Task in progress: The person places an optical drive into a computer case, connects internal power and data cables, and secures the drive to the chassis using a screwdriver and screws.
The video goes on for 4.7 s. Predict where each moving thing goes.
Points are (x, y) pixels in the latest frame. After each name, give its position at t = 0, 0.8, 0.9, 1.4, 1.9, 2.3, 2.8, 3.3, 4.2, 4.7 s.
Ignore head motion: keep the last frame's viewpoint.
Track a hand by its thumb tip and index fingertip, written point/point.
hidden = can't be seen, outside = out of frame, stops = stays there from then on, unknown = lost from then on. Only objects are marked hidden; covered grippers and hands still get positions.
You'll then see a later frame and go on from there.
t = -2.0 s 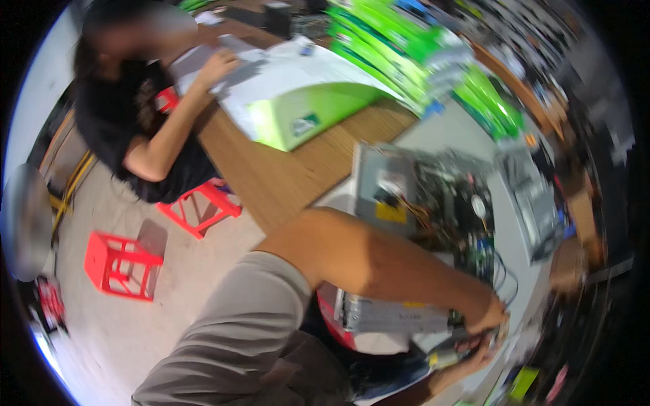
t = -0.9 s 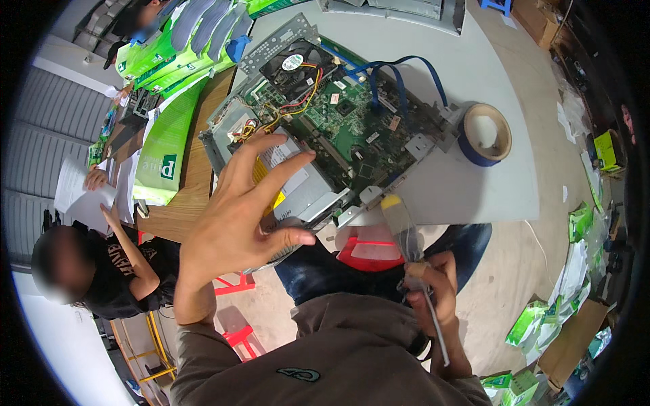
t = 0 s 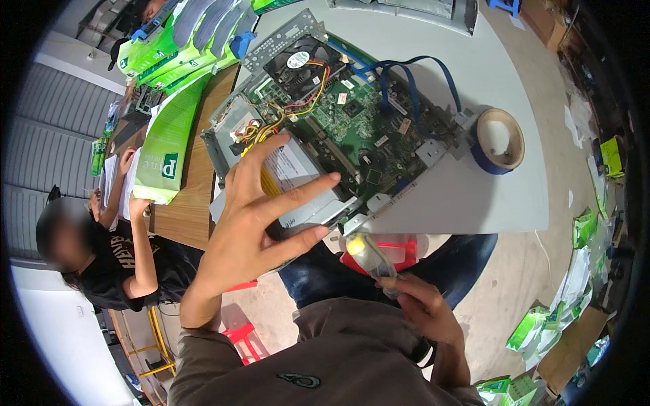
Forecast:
open desktop computer case: (325, 132) (299, 138) (299, 137) (287, 137) (275, 143) (278, 142) (281, 143) (281, 143) (274, 142) (276, 133)
yellow-capped screwdriver: (384, 274) (384, 274) (381, 262) (373, 272) (369, 279) (406, 269) (456, 321) (428, 272) (411, 268) (485, 203)
left hand: (313, 235)/(324, 184) (261, 170)/(259, 143) (264, 173)/(265, 150) (264, 174)/(268, 152) (250, 176)/(258, 151) (271, 181)/(264, 143) (279, 172)/(276, 149) (278, 162)/(277, 142) (286, 178)/(267, 138) (324, 230)/(290, 145)
right hand: (401, 300)/(386, 276) (373, 293)/(379, 264) (371, 286)/(377, 260) (350, 291)/(350, 275) (348, 297)/(351, 276) (387, 286)/(394, 274) (447, 327)/(447, 323) (418, 291)/(419, 281) (404, 284)/(403, 276) (492, 221)/(468, 208)

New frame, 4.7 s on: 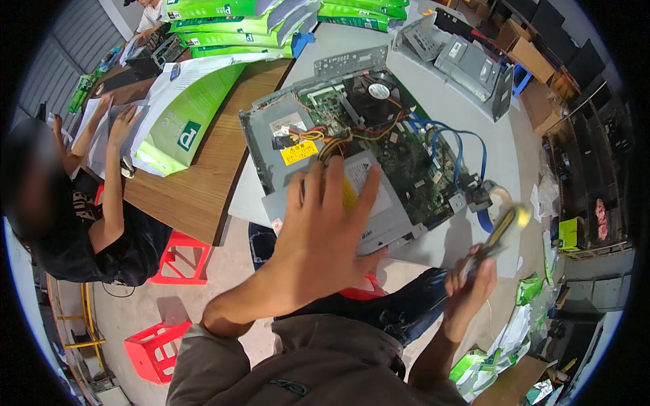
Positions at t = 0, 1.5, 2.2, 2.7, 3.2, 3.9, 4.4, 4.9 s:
open desktop computer case: (353, 152) (360, 162) (365, 164) (365, 159) (380, 163) (392, 163) (363, 148) (351, 142)
yellow-capped screwdriver: (485, 250) (386, 174) (382, 170) (380, 174) (377, 171) (375, 175) (394, 178) (399, 170)
left hand: (372, 250)/(376, 171) (312, 281)/(242, 196) (309, 278)/(249, 201) (304, 272)/(235, 198) (316, 299)/(265, 186) (340, 255)/(363, 188) (365, 257)/(380, 191) (372, 257)/(386, 192)
right hand: (491, 262)/(470, 252) (401, 238)/(378, 143) (398, 243)/(369, 160) (391, 237)/(363, 178) (391, 241)/(355, 168) (388, 244)/(350, 170) (401, 251)/(371, 165) (405, 249)/(380, 174)

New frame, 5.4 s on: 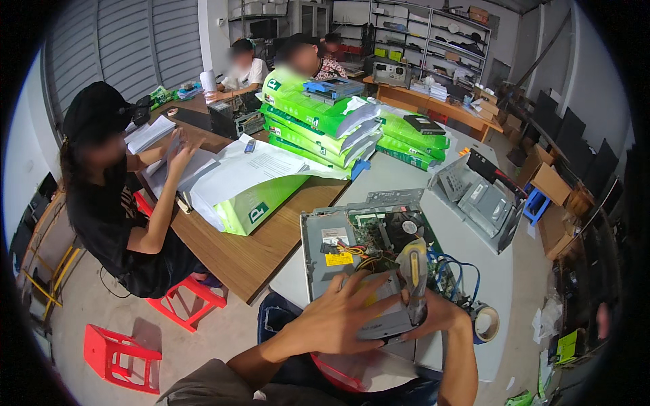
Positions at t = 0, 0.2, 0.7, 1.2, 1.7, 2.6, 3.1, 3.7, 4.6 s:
right hand: (402, 342)/(401, 290) (402, 341)/(401, 290) (404, 343)/(403, 292) (405, 345)/(406, 298) (404, 343)/(404, 298) (407, 347)/(407, 304) (410, 345)/(413, 306) (409, 351)/(404, 290) (409, 349)/(406, 307)

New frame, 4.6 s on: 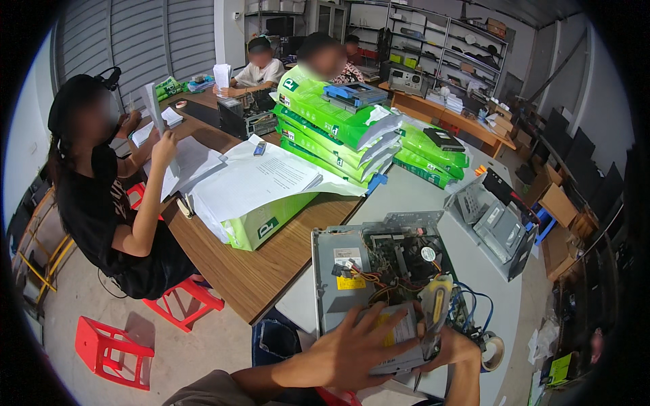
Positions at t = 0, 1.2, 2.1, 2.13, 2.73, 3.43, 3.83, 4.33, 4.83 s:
open desktop computer case: (392, 286) (389, 283) (389, 287) (389, 287) (387, 284) (404, 274) (409, 277) (403, 282) (398, 283)
yellow-capped screwdriver: (435, 315) (430, 314) (427, 315) (427, 315) (426, 311) (449, 298) (453, 297) (453, 296) (443, 302)
left hand: (387, 376)/(421, 338) (386, 375)/(417, 338) (385, 379)/(415, 341) (385, 378)/(414, 340) (383, 376)/(412, 338) (173, 239)/(174, 236) (280, 336)/(282, 329) (360, 380)/(354, 330) (346, 382)/(342, 320)
right hand: (415, 377)/(415, 334) (411, 374)/(413, 316) (410, 376)/(414, 314) (410, 375)/(414, 312) (409, 373)/(414, 308) (415, 350)/(425, 292) (424, 357)/(434, 299) (427, 360)/(433, 301) (426, 365)/(427, 298)

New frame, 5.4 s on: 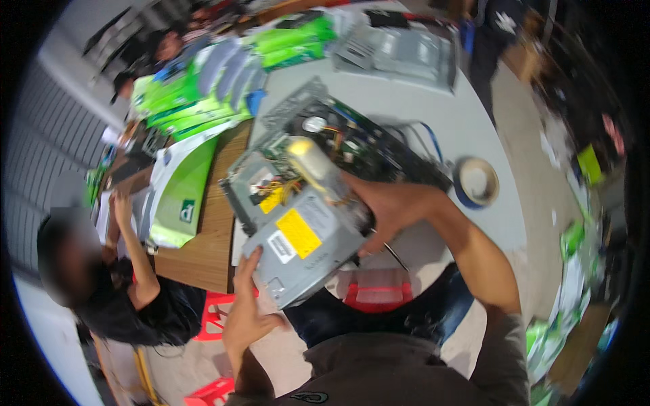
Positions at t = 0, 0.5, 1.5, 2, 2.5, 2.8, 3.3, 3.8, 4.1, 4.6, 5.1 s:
yellow-capped screwdriver: (337, 193) (333, 203) (556, 230) (529, 260) (532, 245) (522, 230) (517, 218) (501, 220) (496, 223) stops
left hand: (301, 313)/(258, 251) (334, 272)/(307, 203) (334, 261)/(327, 196) (285, 217)/(267, 171) (263, 215)/(272, 181) (224, 225)/(224, 181) (294, 219)/(280, 187) (323, 279)/(301, 201) (320, 277)/(312, 206) (329, 275)/(310, 209) (330, 276)/(312, 209)
right hand: (363, 259)/(331, 180) (342, 248)/(329, 194) (577, 230)/(568, 216) (548, 251)/(539, 243) (548, 232)/(538, 227) (535, 207)/(526, 210) (505, 207)/(511, 205) (486, 216)/(496, 208) (480, 218)/(489, 211) stops

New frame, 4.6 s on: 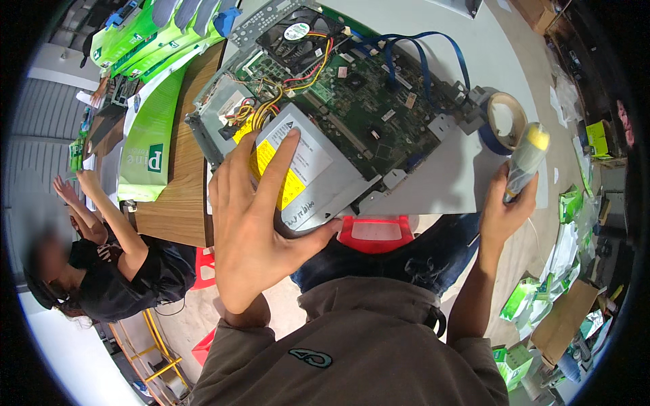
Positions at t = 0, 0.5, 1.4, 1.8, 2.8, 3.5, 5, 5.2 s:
open desktop computer case: (323, 112) (316, 110) (318, 109) (318, 109) (313, 108) (289, 112) (319, 105) (327, 109)
yellow-capped screwdriver: (519, 175) (520, 173) (517, 174) (518, 175) (503, 130) outside (427, 52) (427, 52)
left hand: (322, 225)/(293, 140) (323, 227)/(296, 140) (320, 227)/(295, 142) (321, 227)/(295, 142) (221, 221)/(221, 182) (349, 245)/(271, 213) (222, 160)/(207, 129) (239, 195)/(213, 169)
right hand: (502, 167)/(511, 164) (503, 167)/(511, 158) (501, 169)/(510, 168) (501, 169)/(510, 168) (482, 131)/(515, 107) (384, 12)/outside (404, 205)/(463, 117) (450, 155)/(485, 100)

